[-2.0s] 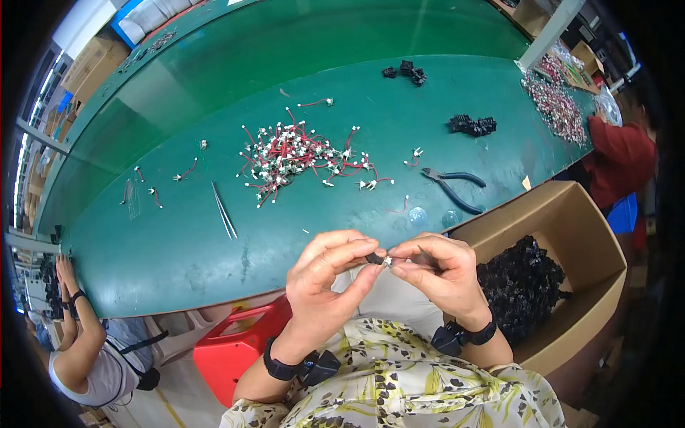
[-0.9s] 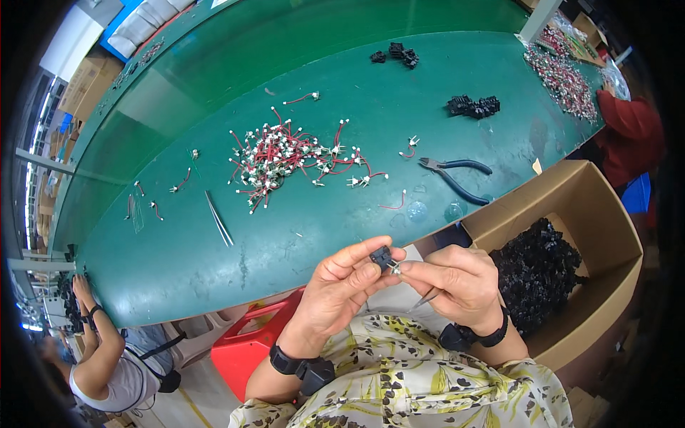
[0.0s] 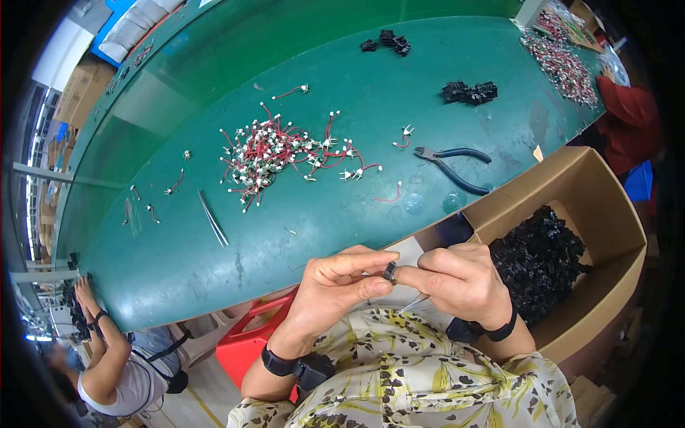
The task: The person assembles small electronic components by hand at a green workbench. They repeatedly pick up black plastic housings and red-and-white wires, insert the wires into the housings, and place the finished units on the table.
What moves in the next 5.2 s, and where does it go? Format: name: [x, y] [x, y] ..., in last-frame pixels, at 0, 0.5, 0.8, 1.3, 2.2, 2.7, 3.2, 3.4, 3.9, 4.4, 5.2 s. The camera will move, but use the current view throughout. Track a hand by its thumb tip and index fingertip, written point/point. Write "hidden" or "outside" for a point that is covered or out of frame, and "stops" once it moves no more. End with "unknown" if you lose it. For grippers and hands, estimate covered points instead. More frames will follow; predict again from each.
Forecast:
metal tweezers: [416, 302] [462, 295] [428, 253] [430, 251] [398, 266] [401, 256] [417, 250] [428, 216] [473, 93] [471, 116] [421, 193]
black plastic housing: [389, 272] [380, 248] [387, 252] [377, 254] [379, 261] [370, 250] [218, 249] [191, 260] [148, 278] stops
red wire with white connectors: [393, 278] [387, 250] [392, 258] [397, 275] [407, 276] [398, 255] [234, 238] [203, 249] [148, 268] stops
cluster of black housings: [469, 93] [469, 93] [469, 93] [469, 93] [469, 93] [469, 93] [469, 93] [469, 93] [466, 97] [453, 120] [460, 98]
left hand: [386, 289]/[393, 256] [374, 259]/[382, 231] [377, 262]/[388, 235] [376, 266]/[380, 238] [384, 276]/[387, 249] [377, 264]/[373, 242] [218, 254]/[213, 241] [148, 267]/[144, 260] [291, 213]/[283, 178] [448, 134]/[443, 109] [403, 228]/[406, 190]
right hand: [416, 280]/[404, 272] [428, 280]/[431, 258] [399, 263]/[398, 242] [414, 263]/[416, 238] [410, 274]/[404, 256] [405, 265]/[401, 246] [404, 261]/[401, 239] [422, 234]/[432, 222] [466, 112]/[464, 86] [459, 136]/[446, 113] [414, 212]/[400, 210]

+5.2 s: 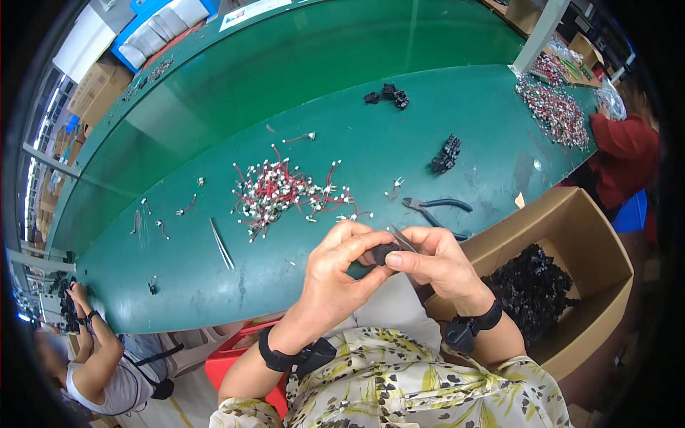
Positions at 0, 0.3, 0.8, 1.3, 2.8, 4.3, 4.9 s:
metal tweezers: [402, 240] [372, 270] [406, 193] [413, 218] [414, 331] [403, 330] [392, 320]
black plastic housing: hidden [363, 277] [353, 274] [351, 250] [371, 302] [374, 318] [369, 304]
red wire with white connectors: [395, 189] [395, 189] [389, 209] [381, 232] [392, 309] [382, 325] [376, 313]
black plastic housing: hidden [355, 279] [346, 275] [345, 252] [364, 300] hidden hidden
small stack of black housings: [383, 254] [345, 282] [339, 277] [339, 256] [357, 300] [342, 297] [344, 312]
left hand: [386, 268]/[389, 237] [367, 297]/[362, 264] [352, 288]/[353, 260] [357, 262]/[349, 236] [367, 318]/[373, 287] [352, 303]/[366, 291] [367, 314]/[374, 297]
right hand: [394, 256]/[384, 253] [370, 276]/[368, 286] [413, 201]/[404, 187] [392, 231]/[391, 223] [390, 315]/[392, 307] [397, 322]/[382, 307] [395, 314]/[380, 299]

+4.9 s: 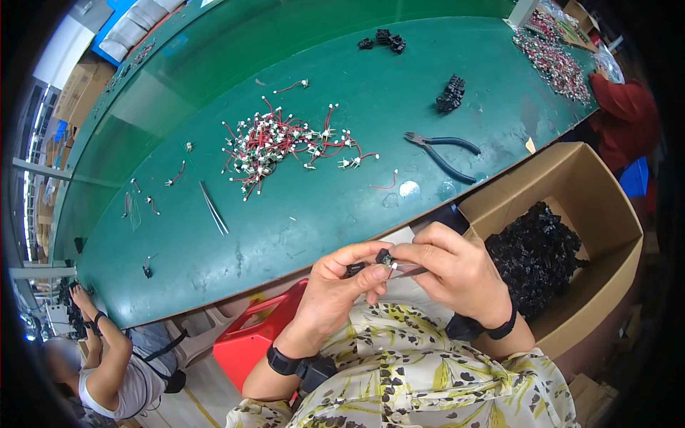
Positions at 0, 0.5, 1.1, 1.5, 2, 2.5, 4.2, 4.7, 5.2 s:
metal tweezers: [412, 273] [410, 258] [397, 260] [414, 249] [392, 261] [395, 252] [395, 162] [375, 137] [361, 190]
black plastic housing: [383, 257] [374, 259] [377, 262] [369, 251] [378, 265] [285, 248] [126, 272] stops
red wire with white connectors: [393, 266] [394, 277] [403, 275] [390, 264] [389, 267] [309, 257] [128, 281] stops
black plastic housing: hidden hidden hidden hidden hidden hidden [356, 240] [338, 217] [321, 191]
red wire with white connectors: hidden hidden hidden hidden hidden hidden hidden [347, 142] [338, 193]
small stack of black housings: [355, 269] [346, 271] [352, 268] [340, 259] [342, 279] hidden [347, 241] [328, 220] [312, 189]
left hand: [383, 268]/[388, 249] [381, 273]/[383, 246] [386, 268]/[388, 245] [378, 262]/[367, 230] [381, 273]/[379, 251] [281, 258]/[270, 235] [343, 251]/[353, 214] [337, 233]/[331, 200] [332, 202]/[308, 172]
right hand: [414, 267]/[396, 248] [420, 268]/[417, 250] [412, 266]/[404, 250] [413, 256]/[409, 239] [398, 269]/[394, 256] [380, 260]/[380, 247] [389, 173]/[381, 157] [365, 153]/[361, 141] [346, 201]/[343, 187]

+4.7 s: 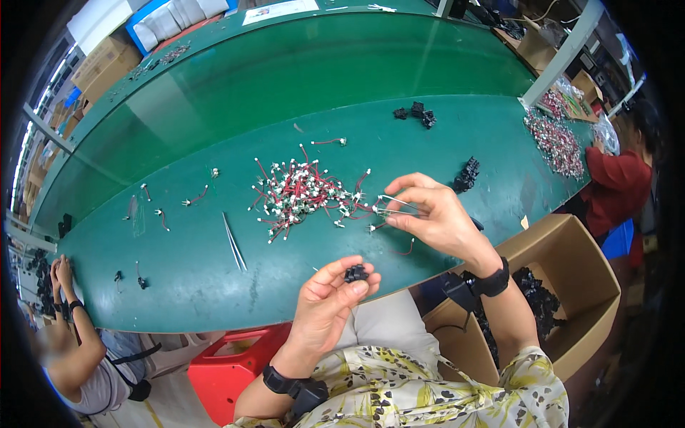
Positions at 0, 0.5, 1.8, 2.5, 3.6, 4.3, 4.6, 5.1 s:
metal tweezers: [404, 208] [385, 252] [425, 330] [416, 313] [427, 323] [403, 321] [405, 313] [433, 302]
black plastic housing: [362, 273] [352, 244] [384, 309] [382, 307] [391, 313] [379, 319] [376, 310] [375, 311]
red wire with white connectors: [378, 208] [365, 248] [392, 312] [389, 310] [407, 319] [404, 332] [404, 319] [398, 311]
small stack of black housings: [352, 274] [343, 245] [374, 314] [376, 308] [372, 320] [370, 321] [368, 315] [356, 312]
left hand: [359, 287]/[357, 257] [359, 259]/[343, 230] [380, 333]/[379, 299] [385, 327]/[390, 289] [393, 324]/[399, 307] [393, 329]/[395, 304] [393, 317]/[390, 300] [388, 320]/[380, 293]
right hand: [392, 220]/[390, 209] [372, 260]/[370, 247] [401, 324]/[403, 312] [400, 319]/[399, 300] [408, 329]/[404, 303] [417, 329]/[413, 313] [407, 320]/[405, 305] [416, 315]/[412, 295]

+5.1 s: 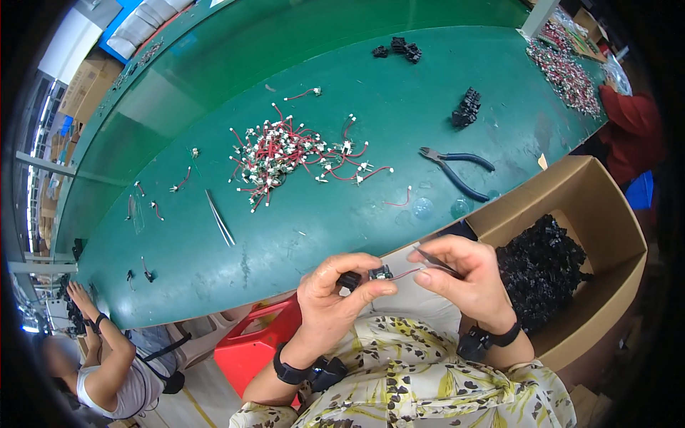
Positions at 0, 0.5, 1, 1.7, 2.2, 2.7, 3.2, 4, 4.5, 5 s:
metal tweezers: [438, 263] [414, 250] [395, 248] hidden hidden [384, 180] [371, 179] [413, 239] [422, 261] [419, 292]
black plastic housing: [380, 274] [394, 267] [389, 258] [114, 250] stops
red wire with white connectors: [406, 273] [398, 271] [391, 261] [116, 242] stops
small stack of black housings: [349, 280] [351, 289] [336, 294] [314, 239] [361, 242] [346, 245] [344, 238] [347, 249] [357, 260] [369, 265]
red wire with white connectors: [375, 172] [375, 172] [375, 172] [375, 172] [375, 172] [362, 177] [362, 181] [372, 252] [377, 267] [391, 271]
left hand: [388, 287]/[374, 255] [393, 294]/[381, 267] [375, 284]/[364, 269] [312, 247]/[319, 207] [366, 260]/[365, 222] [346, 257]/[350, 228] [352, 250]/[346, 219] [361, 264]/[344, 230] [364, 275]/[357, 240] [361, 276]/[378, 243]
right hand: [418, 279]/[412, 255] [406, 265]/[394, 260] [390, 263]/[373, 264] unknown

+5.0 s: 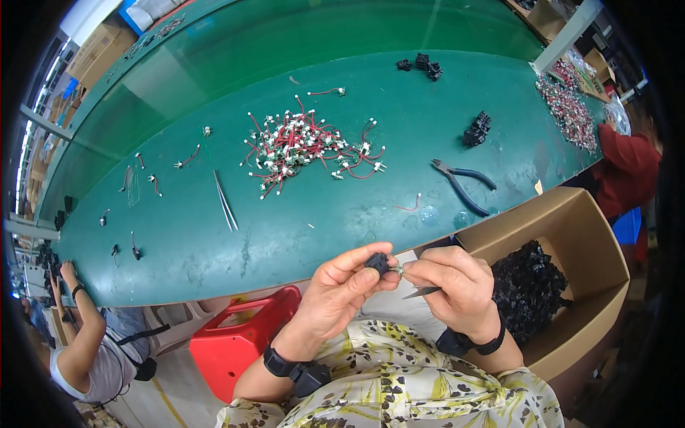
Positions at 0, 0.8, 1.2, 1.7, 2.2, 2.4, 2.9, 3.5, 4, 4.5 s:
metal tweezers: [423, 292] [414, 294] [409, 295] [423, 294] [418, 284] [412, 285] [424, 281] [422, 292] [430, 275] [400, 281]
small stack of black housings: [377, 263] [383, 272] [388, 275] [389, 276] [381, 265] [381, 271] [383, 269] [389, 283] [385, 284] [378, 277]
red wire with white connectors: [399, 270] [395, 275] [398, 281] [402, 279] [404, 271] [402, 273] [415, 270] [409, 294] [406, 309] [403, 301]
left hand: [369, 272]/[385, 243] [385, 288]/[393, 259] [390, 292]/[396, 260] [391, 289]/[398, 258] [382, 278]/[390, 248] [378, 279]/[387, 253] [384, 280]/[387, 236] [380, 272]/[398, 268] [390, 292]/[397, 266] [385, 291]/[393, 264]
right hand: [420, 279]/[411, 267] [408, 288]/[403, 271] [414, 285]/[406, 271] [414, 283]/[407, 272] [406, 276]/[401, 264] [411, 274]/[400, 263] [395, 285]/[395, 248] [408, 293]/[401, 268] [409, 295]/[407, 256] [417, 292]/[413, 273]

